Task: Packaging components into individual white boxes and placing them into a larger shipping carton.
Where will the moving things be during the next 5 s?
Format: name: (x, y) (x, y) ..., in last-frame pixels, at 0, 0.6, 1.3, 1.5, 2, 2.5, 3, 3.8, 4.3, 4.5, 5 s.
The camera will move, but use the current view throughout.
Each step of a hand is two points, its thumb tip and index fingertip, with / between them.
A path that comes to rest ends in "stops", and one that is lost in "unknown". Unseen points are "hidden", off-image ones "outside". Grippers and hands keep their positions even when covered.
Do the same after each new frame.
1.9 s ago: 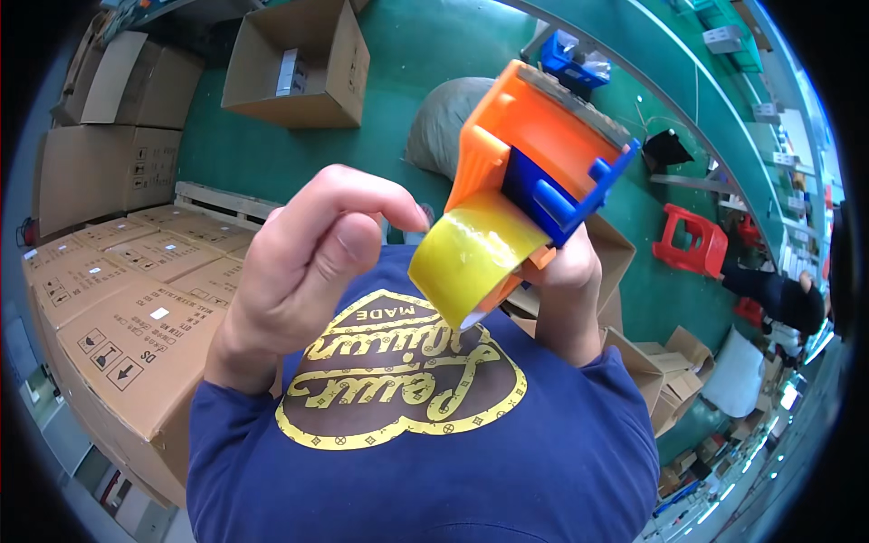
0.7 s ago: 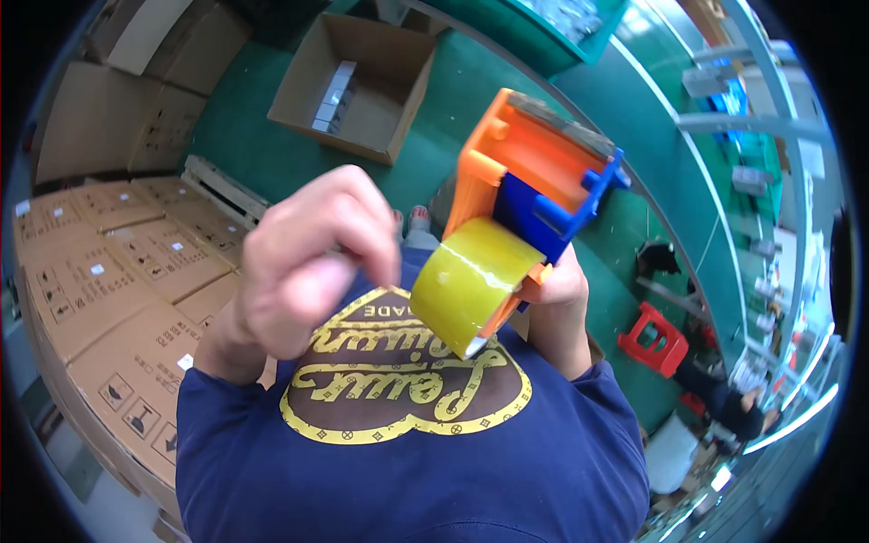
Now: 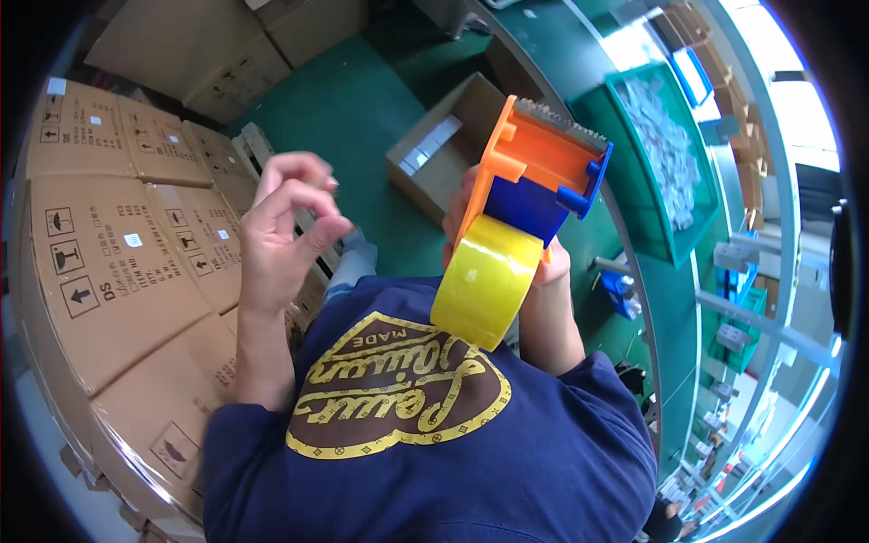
orange and blue tape dispenser with yellow tape: (520, 217) outside (579, 62) (582, 46) stops
small clear bag of parts: hidden hidden hidden hidden hidden (647, 165) (652, 20) outside hidden hidden hidden
left hand: (353, 227)/(335, 214) outside (306, 10)/(311, 11) (329, 1)/(324, 2) outside outside outside outside outside outside outside
right hand: (534, 275)/(464, 175) (389, 14)/(374, 6) (578, 83)/(596, 90) (617, 80)/(633, 88) (606, 152)/(611, 173) (650, 155)/(649, 173) (665, 24)/(675, 37) outside outside outside outside

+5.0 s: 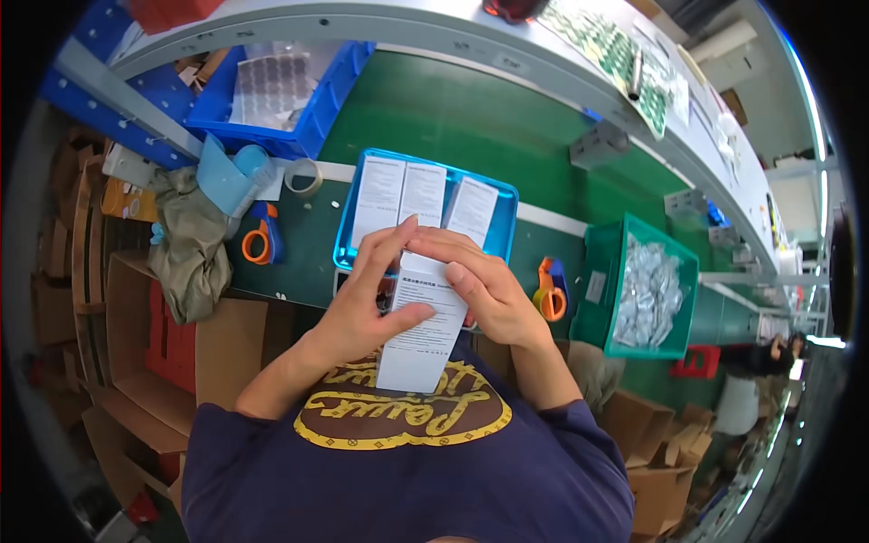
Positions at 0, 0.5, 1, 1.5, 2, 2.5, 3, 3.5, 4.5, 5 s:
small white product box: (424, 319) (505, 270) (500, 233) stops
small white product box: hidden hidden hidden hidden (597, 207) (471, 227) (420, 335) (449, 341) (431, 321) (427, 210)
small clear bag of parts: hidden hidden hidden (602, 289) (678, 286) (512, 215) (426, 311) hidden hidden hidden
left hand: (428, 314)/(415, 225) (442, 235)/(443, 193) (417, 222)/(432, 187) (565, 145)/(550, 126) (570, 227)/(596, 170) (490, 275)/(469, 167) (417, 364)/(405, 305) (462, 340)/(453, 284) (433, 294)/(431, 252) (431, 158)/(416, 157)
right hand: (450, 272)/(414, 247) (540, 235)/(538, 223) (574, 221)/(578, 213) (603, 299)/(611, 287) (672, 302)/(683, 292) (492, 254)/(511, 234) (441, 357)/(488, 290) (474, 317)/(479, 298) (449, 304)/(456, 276) (555, 241)/(563, 230)

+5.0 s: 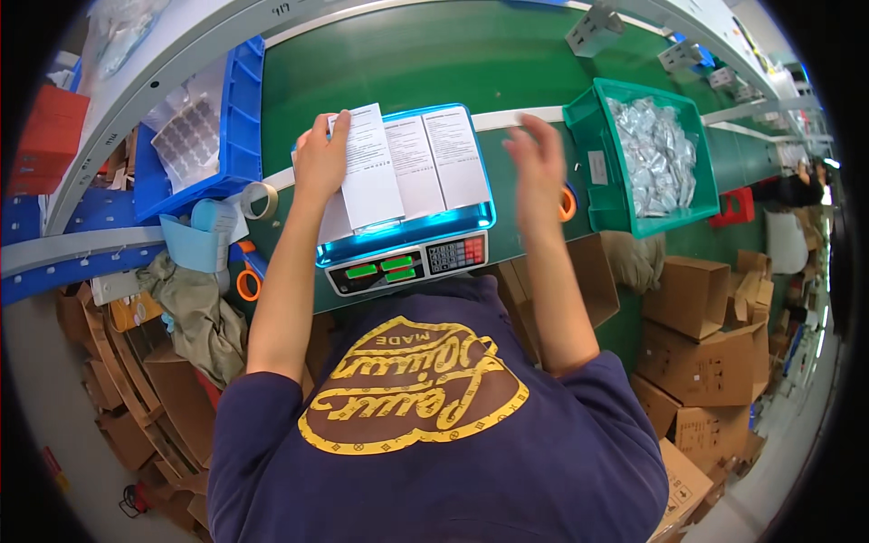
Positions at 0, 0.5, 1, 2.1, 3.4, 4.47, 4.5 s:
small white product box: hidden (612, 35) (591, 30) (443, 344) (355, 384) (292, 247) (292, 250)
small clear bag of parts: hidden hidden (635, 194) (493, 316) hidden hidden hidden
left hand: (344, 115)/(336, 120) (400, 71)/(387, 49) (577, 36)/(557, 14) (433, 365)/(388, 268) (343, 386)/(320, 329) (257, 211)/(259, 202) (259, 203)/(263, 196)
right hand: (517, 134)/(523, 118) (594, 191)/(598, 185) (632, 203)/(644, 195) (452, 393)/(526, 255) (347, 394)/(354, 341) (515, 172)/(518, 161) (506, 164)/(509, 154)

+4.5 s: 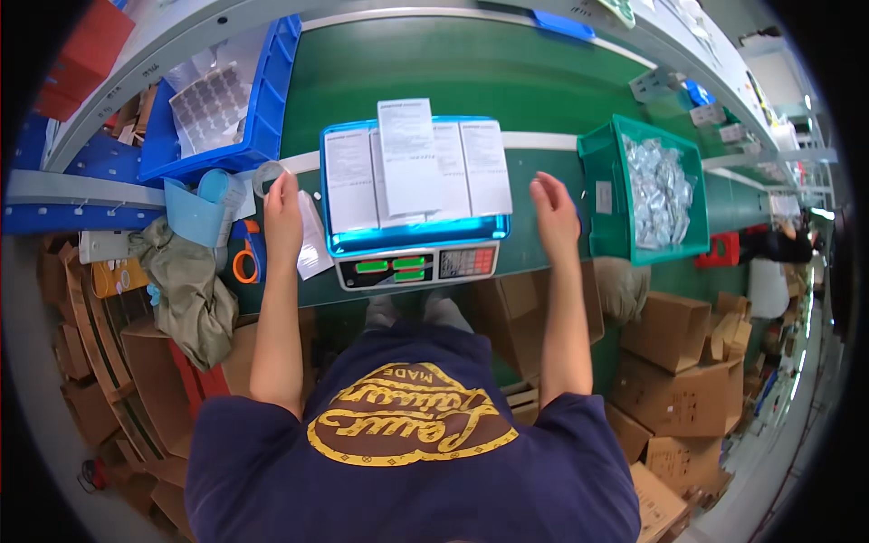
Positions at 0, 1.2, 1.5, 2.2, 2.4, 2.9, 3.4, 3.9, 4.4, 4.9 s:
orange and blue tape dispenser with yellow tape: (561, 219) (561, 219) (561, 219) (561, 219) (561, 219) (561, 219) (561, 219) (561, 219) (561, 219) (548, 194)
small white product box: (350, 181) (343, 200) (377, 211) (529, 287) (527, 278) (522, 277) (496, 264) (473, 270) hidden hidden
small white product box: (384, 187) (394, 197) (443, 220) (548, 298) (542, 295) (531, 297) (502, 280) (478, 286) hidden hidden
small white product box: (449, 171) (444, 188) (530, 228) (575, 312) (565, 313) (549, 319) (515, 297) (489, 303) hidden hidden
small white product box: (485, 167) (488, 185) (593, 242) (593, 325) (578, 328) (560, 337) (521, 314) (496, 316) hidden hidden
small white product box: (409, 156) (530, 182) (653, 256) (613, 339) (592, 343) (569, 355) (529, 330) (503, 331) hidden hidden
left hand: (287, 181)/(289, 175) (350, 181)/(328, 182) (346, 229)/(332, 189) (530, 288)/(518, 273) (538, 280)/(521, 265) (524, 276)/(515, 263) (499, 268)/(494, 256) (477, 276)/(486, 271) (499, 310)/(501, 302) (431, 291)/(435, 286)
right hand: (535, 185)/(536, 176) (539, 150)/(539, 163) (660, 264)/(659, 248) (614, 336)/(617, 335) (589, 338)/(591, 339) (572, 353)/(573, 358) (531, 328)/(536, 333) (498, 328)/(500, 319) (526, 314)/(535, 309) (547, 201)/(572, 185)

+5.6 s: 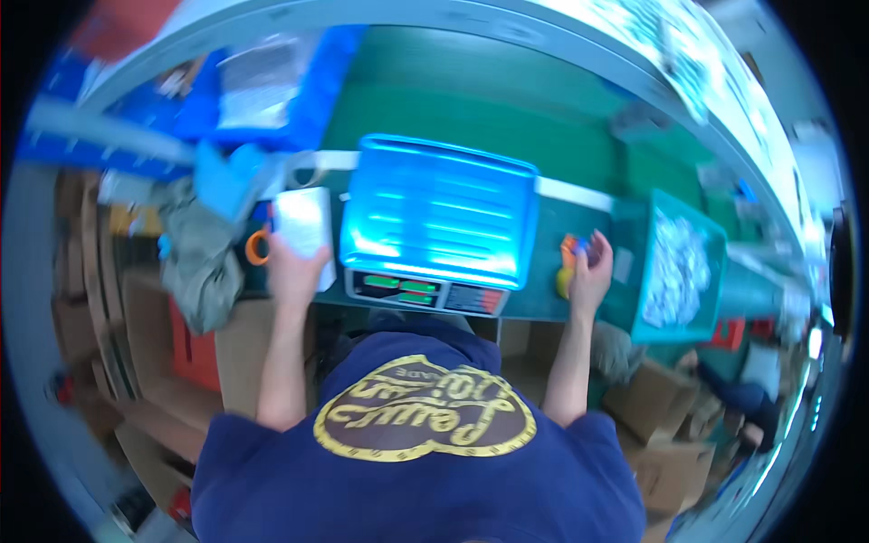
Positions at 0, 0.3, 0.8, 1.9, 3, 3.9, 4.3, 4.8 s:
small white product box: (304, 233) (389, 205) (440, 197) (401, 201) stops
small white product box: hidden (623, 117) (607, 139) (549, 230) (511, 339) (498, 331) (487, 328) (472, 313)
small clear bag of parts: hidden hidden hidden (682, 294) (508, 368) hidden hidden hidden
left hand: (326, 249)/(290, 234) (401, 230)/(358, 185) (470, 192)/(456, 143) (546, 269)/(545, 197) (479, 375)/(517, 280) (513, 310)/(520, 272) (499, 306)/(506, 237) (479, 282)/(491, 254)
right hand: (579, 246)/(592, 231) (620, 161)/(634, 153) (620, 126)/(624, 127) (680, 289)/(692, 287) (487, 375)/(587, 362) (550, 290)/(555, 269) (538, 309)/(521, 270) (487, 307)/(520, 271)

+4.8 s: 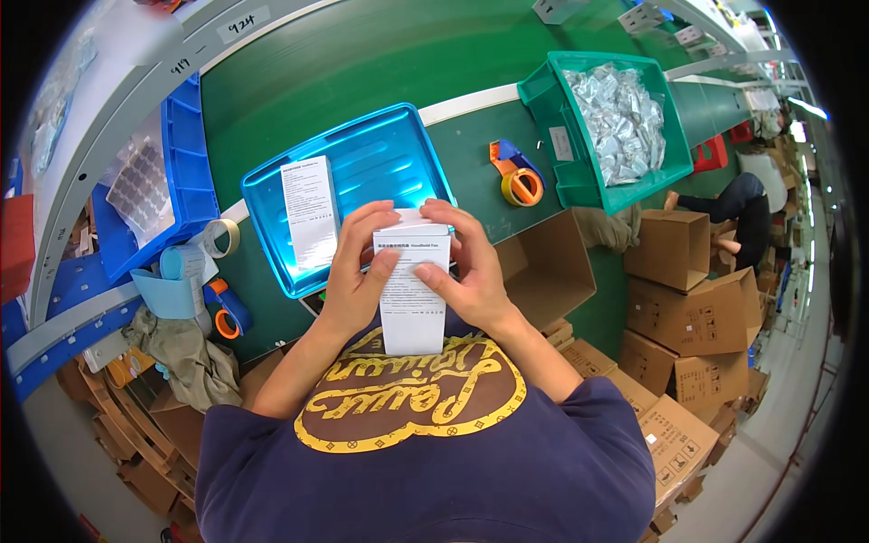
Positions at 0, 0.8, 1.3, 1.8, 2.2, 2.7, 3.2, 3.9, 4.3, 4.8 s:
small white product box: (413, 282) (347, 195) (344, 196) stops
small white product box: hidden hidden outside (540, 22) (492, 56) (431, 165) (430, 316) (418, 321) (395, 180) (376, 191)
small clear bag of parts: hidden hidden hidden (597, 137) (600, 101) (482, 139) hidden hidden hidden hidden
left hand: (395, 253)/(394, 219) (279, 215)/(258, 197) (478, 10)/outside (499, 9)/outside (492, 91)/(451, 44) (451, 201)/(379, 135) (422, 321)/(409, 264) (413, 312)/(407, 255) (339, 229)/(326, 188) (330, 199)/(300, 160)
right hand: (417, 273)/(432, 221) (378, 140)/(389, 113) (547, 137)/(550, 128) (586, 129)/(589, 130) (605, 115)/(627, 98) (478, 196)/(479, 145) (445, 304)/(450, 259) (433, 300)/(416, 270) (400, 134)/(393, 119) (357, 163)/(365, 130)

